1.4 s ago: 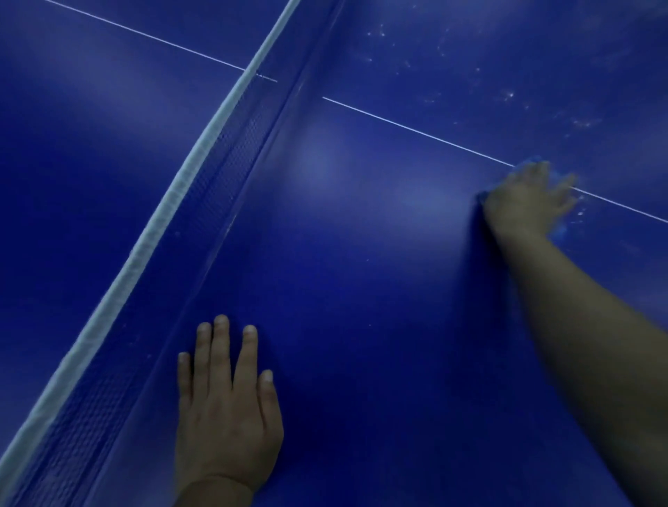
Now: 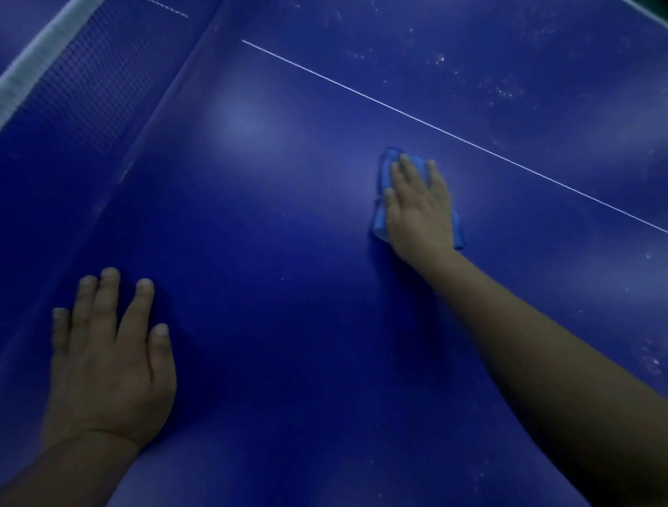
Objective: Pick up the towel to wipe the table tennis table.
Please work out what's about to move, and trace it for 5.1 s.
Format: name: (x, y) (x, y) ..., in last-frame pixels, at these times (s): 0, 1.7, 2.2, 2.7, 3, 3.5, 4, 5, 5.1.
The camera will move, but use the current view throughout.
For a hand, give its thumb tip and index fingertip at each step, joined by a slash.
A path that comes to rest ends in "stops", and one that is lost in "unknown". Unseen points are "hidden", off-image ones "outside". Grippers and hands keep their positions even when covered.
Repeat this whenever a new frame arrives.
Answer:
blue towel: (415, 202) (487, 232) (301, 136) (498, 246) outside (373, 351) (259, 158) (483, 267) (553, 295)
left hand: (160, 322)/(139, 284) (156, 323)/(139, 275) (141, 317)/(120, 271) (155, 327)/(135, 279) (167, 335)/(135, 282) (163, 334)/(135, 277) (160, 327)/(144, 281) (171, 335)/(152, 277) (173, 336)/(151, 277)
right hand: (393, 193)/(396, 183) (476, 208)/(482, 196) (278, 148)/(276, 135) (460, 236)/(464, 217) outside (349, 359)/(321, 334) (219, 149)/(220, 126) (449, 262)/(464, 247) (525, 277)/(563, 267)

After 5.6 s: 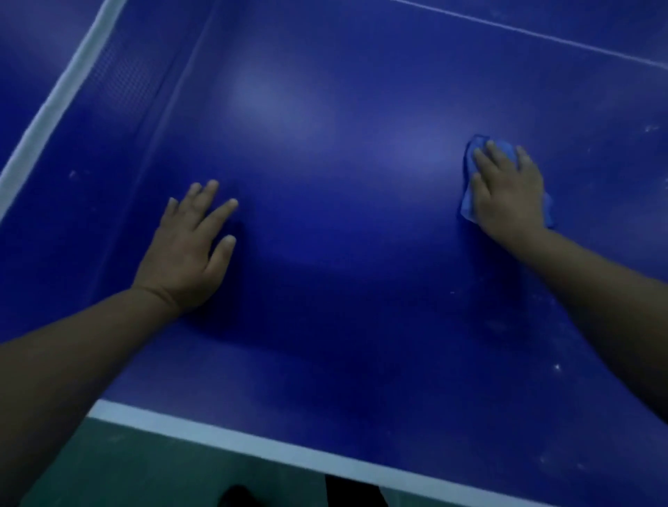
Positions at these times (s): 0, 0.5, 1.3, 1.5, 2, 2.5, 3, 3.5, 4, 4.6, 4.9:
blue towel: (503, 185) (455, 187) (378, 442) (455, 391) (299, 387) (237, 417) (490, 480) (389, 350) (394, 381) (455, 462) (380, 423)
left hand: (229, 237)/(228, 201) (236, 272)/(239, 237) (233, 277)/(240, 236) (236, 276)/(242, 235) (237, 273)/(243, 236) (238, 273)/(242, 236) (238, 272)/(243, 236) (239, 271)/(244, 235) (242, 274)/(246, 236) (261, 328)/(260, 283) (262, 414)/(265, 360)
right hand: (475, 165)/(478, 156) (425, 180)/(421, 153) (344, 444)/(332, 406) (431, 356)/(448, 326) (263, 394)/(252, 353) (211, 443)/(180, 411) (474, 451)/(499, 428) (371, 334)/(390, 296) (369, 353)/(397, 321) (426, 427)/(449, 387) (348, 425)/(356, 373)

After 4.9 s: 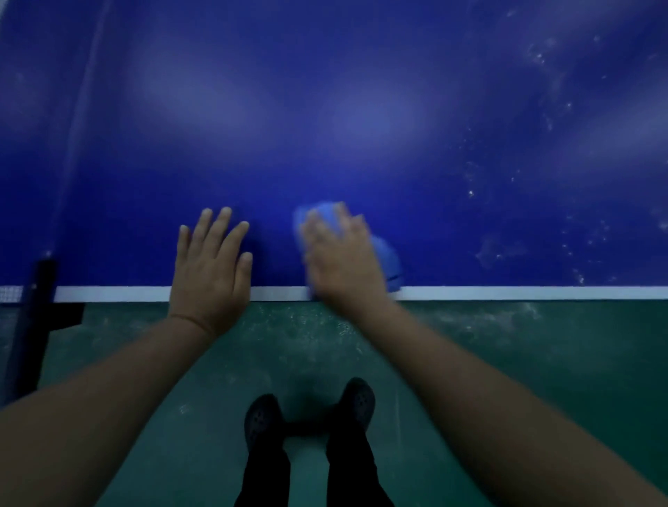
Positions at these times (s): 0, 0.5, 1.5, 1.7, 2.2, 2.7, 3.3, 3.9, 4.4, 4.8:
blue towel: (343, 251) (497, 250) (613, 256) (517, 257) (471, 239) (604, 194) (630, 231) (425, 122) (436, 118) (523, 110)
left hand: (244, 253)/(238, 225) (252, 255)/(234, 227) (360, 246)/(335, 214) (361, 246)/(335, 216) (357, 244)/(329, 211) (355, 247)/(334, 216) (357, 247)/(336, 223) (358, 242)/(336, 221) (354, 251)/(334, 223) (354, 235)/(338, 210)
right hand: (317, 251)/(318, 224) (486, 231)/(502, 213) (610, 230)/(627, 222) (489, 250)/(485, 227) (440, 240)/(434, 213) (592, 175)/(611, 166) (623, 207)/(636, 201) (405, 131)/(396, 113) (412, 114)/(410, 95) (512, 86)/(526, 76)

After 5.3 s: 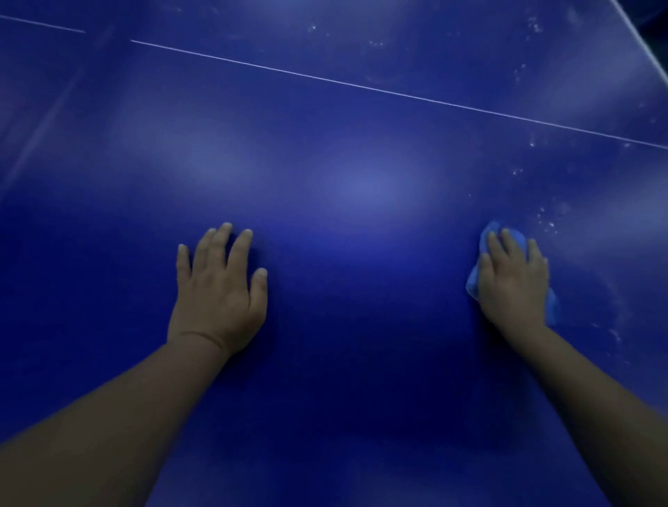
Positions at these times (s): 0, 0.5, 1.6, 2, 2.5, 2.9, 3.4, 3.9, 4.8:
blue towel: (509, 275) (441, 198) (538, 214) (491, 206) (360, 149) (557, 164) (530, 142) (514, 136) (460, 170)
left hand: (257, 270)/(241, 236) (256, 268)/(244, 241) (257, 267)/(240, 241) (350, 202)/(331, 179) (354, 208)/(333, 189) (354, 209)/(333, 190) (354, 209)/(333, 190) (354, 209)/(331, 191) (354, 201)/(332, 186)
right hand: (488, 255)/(492, 242) (419, 198)/(422, 191) (522, 196)/(523, 188) (466, 200)/(465, 186) (335, 140)/(329, 127) (545, 151)/(550, 155) (512, 133)/(524, 127) (488, 136)/(497, 127) unknown

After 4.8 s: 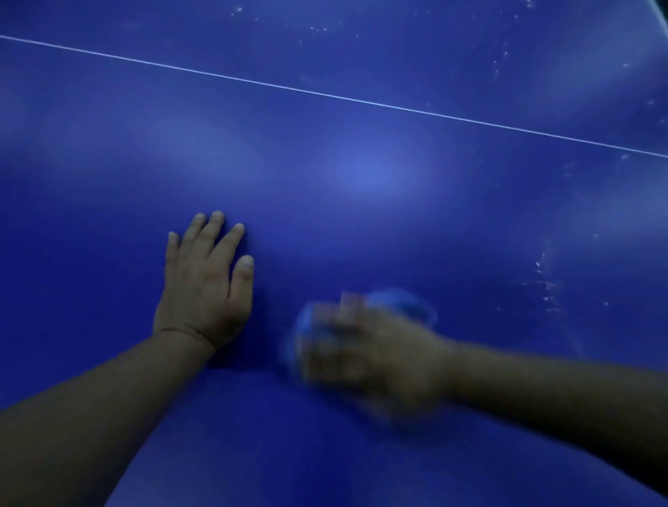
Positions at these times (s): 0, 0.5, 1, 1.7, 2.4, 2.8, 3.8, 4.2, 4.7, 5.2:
blue towel: (402, 201) (349, 235) (505, 256) (366, 169) (456, 174) (547, 226) (476, 237) (481, 205) (464, 199) (509, 258)
left hand: (246, 256)/(234, 226) (184, 371)/(172, 325) (214, 380)/(215, 338) stops

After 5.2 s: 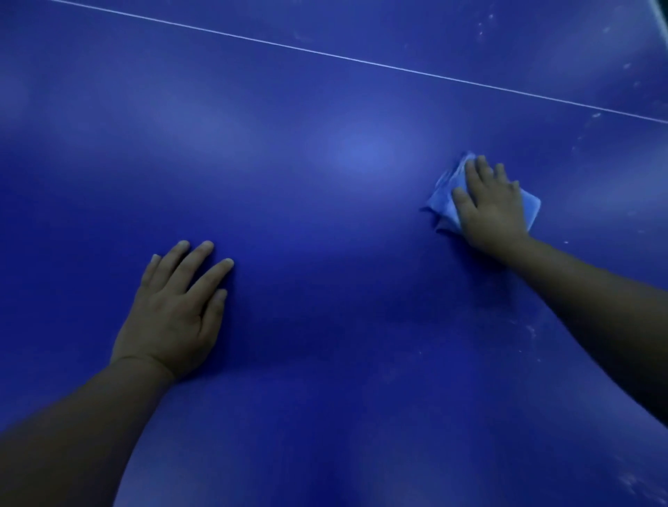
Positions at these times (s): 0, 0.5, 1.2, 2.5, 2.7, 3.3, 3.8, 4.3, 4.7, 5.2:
blue towel: (481, 201) (508, 268) (461, 414) outside outside outside outside outside (526, 388) (548, 336)
left hand: (220, 289)/(222, 259) (224, 313)/(216, 274) outside/(189, 453) outside/(192, 454) outside/(231, 471) outside/(431, 488) outside/(429, 487) outside/(429, 487) outside/(424, 484) outside/(421, 485)
right hand: (459, 186)/(475, 164) (481, 250)/(494, 221) (433, 391)/(459, 351) outside/(491, 467) (573, 503)/(610, 482) outside outside outside (502, 402)/(478, 359) (525, 343)/(509, 297)

